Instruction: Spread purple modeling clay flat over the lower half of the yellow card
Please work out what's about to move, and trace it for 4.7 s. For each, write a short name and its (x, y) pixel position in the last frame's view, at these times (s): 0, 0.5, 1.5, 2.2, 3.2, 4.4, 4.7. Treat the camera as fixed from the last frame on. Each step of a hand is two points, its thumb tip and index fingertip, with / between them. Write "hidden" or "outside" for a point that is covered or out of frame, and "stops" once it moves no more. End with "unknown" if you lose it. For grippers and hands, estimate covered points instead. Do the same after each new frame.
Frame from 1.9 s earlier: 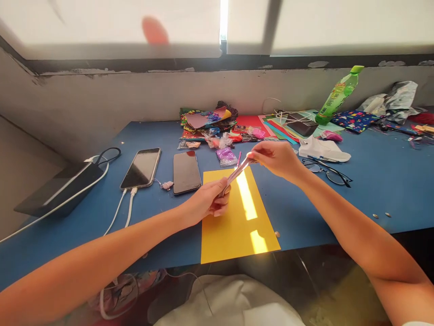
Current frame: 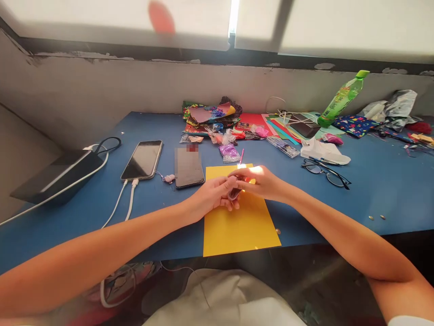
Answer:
purple modeling clay: (234, 192) (236, 171) (226, 178) (238, 179) (242, 175) (233, 175) (235, 181)
left hand: (240, 171)/(242, 188) (234, 173)/(232, 186) (229, 169)/(230, 181) (244, 185)/(235, 187) (245, 185)/(243, 188) (231, 171)/(235, 183) (241, 179)/(235, 191)
right hand: (231, 183)/(227, 178) (250, 148)/(253, 153) (258, 141)/(259, 145) (247, 170)/(248, 171) (249, 162)/(250, 163) (240, 162)/(238, 152) (230, 184)/(228, 178)

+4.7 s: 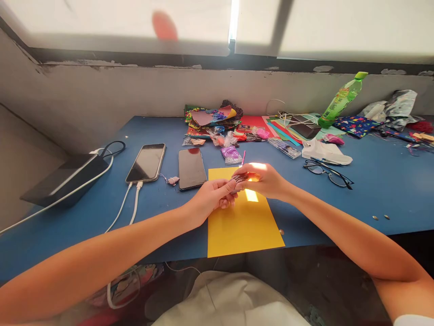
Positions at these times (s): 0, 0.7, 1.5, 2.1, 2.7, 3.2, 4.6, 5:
purple modeling clay: (238, 181) (233, 180) (237, 179) (237, 176) (231, 179) (230, 188) (258, 161) (258, 159)
left hand: (244, 179)/(238, 191) (244, 177)/(240, 187) (244, 177)/(240, 190) (239, 182)/(236, 186) (243, 177)/(239, 185) (238, 173)/(240, 194) (232, 186)/(235, 179) (226, 180)/(225, 170)
right hand: (233, 184)/(231, 179) (235, 178)/(231, 172) (234, 184)/(230, 169) (245, 166)/(240, 167) (241, 180)/(226, 174) (220, 197)/(215, 178) (249, 167)/(247, 166) (247, 167)/(247, 167)

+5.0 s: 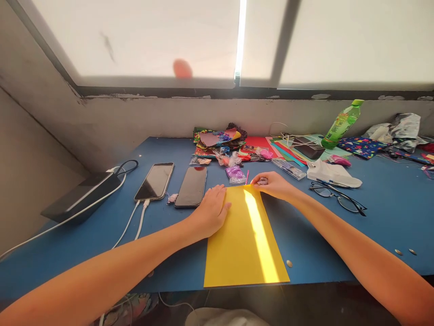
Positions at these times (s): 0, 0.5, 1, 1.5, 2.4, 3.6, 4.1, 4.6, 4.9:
purple modeling clay: (262, 181) (262, 181) (258, 188) hidden hidden hidden hidden (256, 177) (252, 181)
yellow card: (243, 234) (245, 247) (254, 262) (254, 267) (252, 266) (238, 219) stops
left hand: (230, 202)/(229, 191) (223, 199)/(228, 194) (227, 206)/(232, 213) (231, 209)/(236, 216) (230, 208)/(235, 216) unknown
right hand: (252, 189)/(252, 188) (249, 186)/(246, 187) (247, 194)/(243, 195) (245, 184)/(241, 185) (248, 181)/(246, 180) (250, 187)/(248, 183) (250, 187)/(248, 182) (252, 184)/(246, 176) (249, 186)/(244, 180)

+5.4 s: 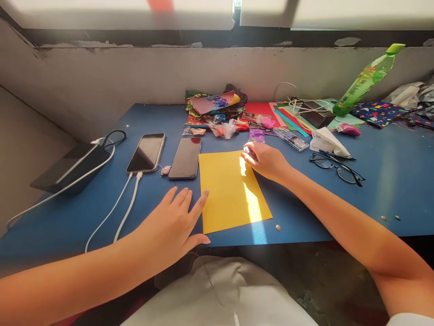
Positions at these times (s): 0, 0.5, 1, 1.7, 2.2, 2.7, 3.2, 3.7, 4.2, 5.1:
purple modeling clay: (250, 152) (245, 158) (241, 165) (238, 167) (238, 164) (235, 167) (230, 177) (236, 167) (238, 163) (220, 170)
yellow card: (232, 189) (240, 180) (244, 173) (241, 174) (241, 174) (241, 174) (235, 178) (234, 181) (238, 180) (242, 176)
left hand: (211, 234)/(210, 193) (226, 220)/(220, 190) (225, 205)/(223, 181) (182, 139)/(183, 154) (145, 144)/(132, 127) (174, 133)/(175, 140) (238, 180)/(232, 188) (207, 176)/(197, 190) (208, 194)/(210, 182) (212, 194)/(213, 180)
right hand: (244, 156)/(246, 157) (239, 164)/(238, 150) (235, 171)/(237, 167) (236, 171)/(234, 165) (238, 169)/(234, 164) (235, 172)/(233, 163) (230, 186)/(227, 174) (237, 171)/(239, 168) (238, 167)/(241, 165) (224, 171)/(214, 163)

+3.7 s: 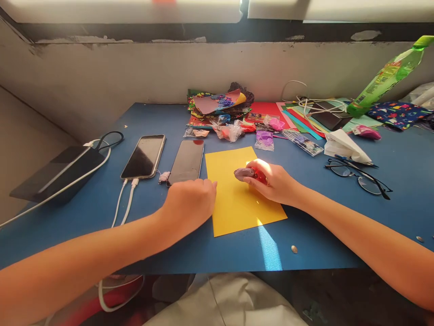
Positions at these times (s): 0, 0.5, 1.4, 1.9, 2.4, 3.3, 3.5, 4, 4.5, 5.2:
purple modeling clay: (244, 174) (247, 170) (226, 178) (229, 178) (229, 178) (224, 180) (222, 181) (224, 184) (224, 183) (232, 183)
yellow card: (241, 190) (246, 189) (252, 185) stops
left hand: (211, 185)/(199, 200) (212, 205)/(213, 189) (216, 205)/(217, 188) (210, 191)/(220, 176) (212, 191)/(220, 176) (226, 203)/(215, 176) (228, 201)/(217, 176) (228, 201)/(220, 176) (227, 201)/(219, 177) (228, 197)/(230, 180)
right hand: (245, 179)/(247, 175) (247, 175)/(249, 173) (231, 180)/(219, 170) (231, 180)/(222, 172) (231, 180)/(224, 173) (234, 186)/(220, 182) (236, 187)/(218, 184) (235, 187)/(220, 183) (232, 194)/(221, 185) (236, 194)/(228, 186)

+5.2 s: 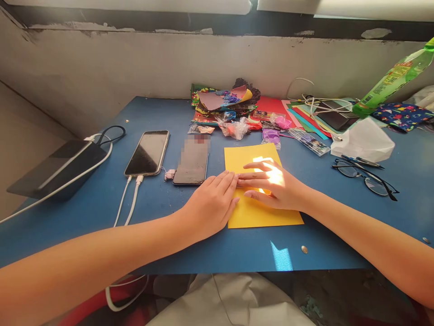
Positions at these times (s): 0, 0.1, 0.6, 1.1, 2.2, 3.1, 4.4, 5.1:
left hand: (237, 197)/(238, 179) (236, 196)/(238, 178) (243, 203)/(240, 178) (241, 201)/(243, 178) (239, 201)/(244, 181) (242, 199)/(243, 181) (238, 202)/(233, 206) (238, 201)/(230, 208)
right hand: (246, 193)/(236, 185) (246, 194)/(236, 186) (248, 184)/(238, 180) (248, 183)/(239, 179) (251, 186)/(244, 187) (250, 186)/(245, 183) (246, 204)/(242, 209) (247, 208)/(240, 210)

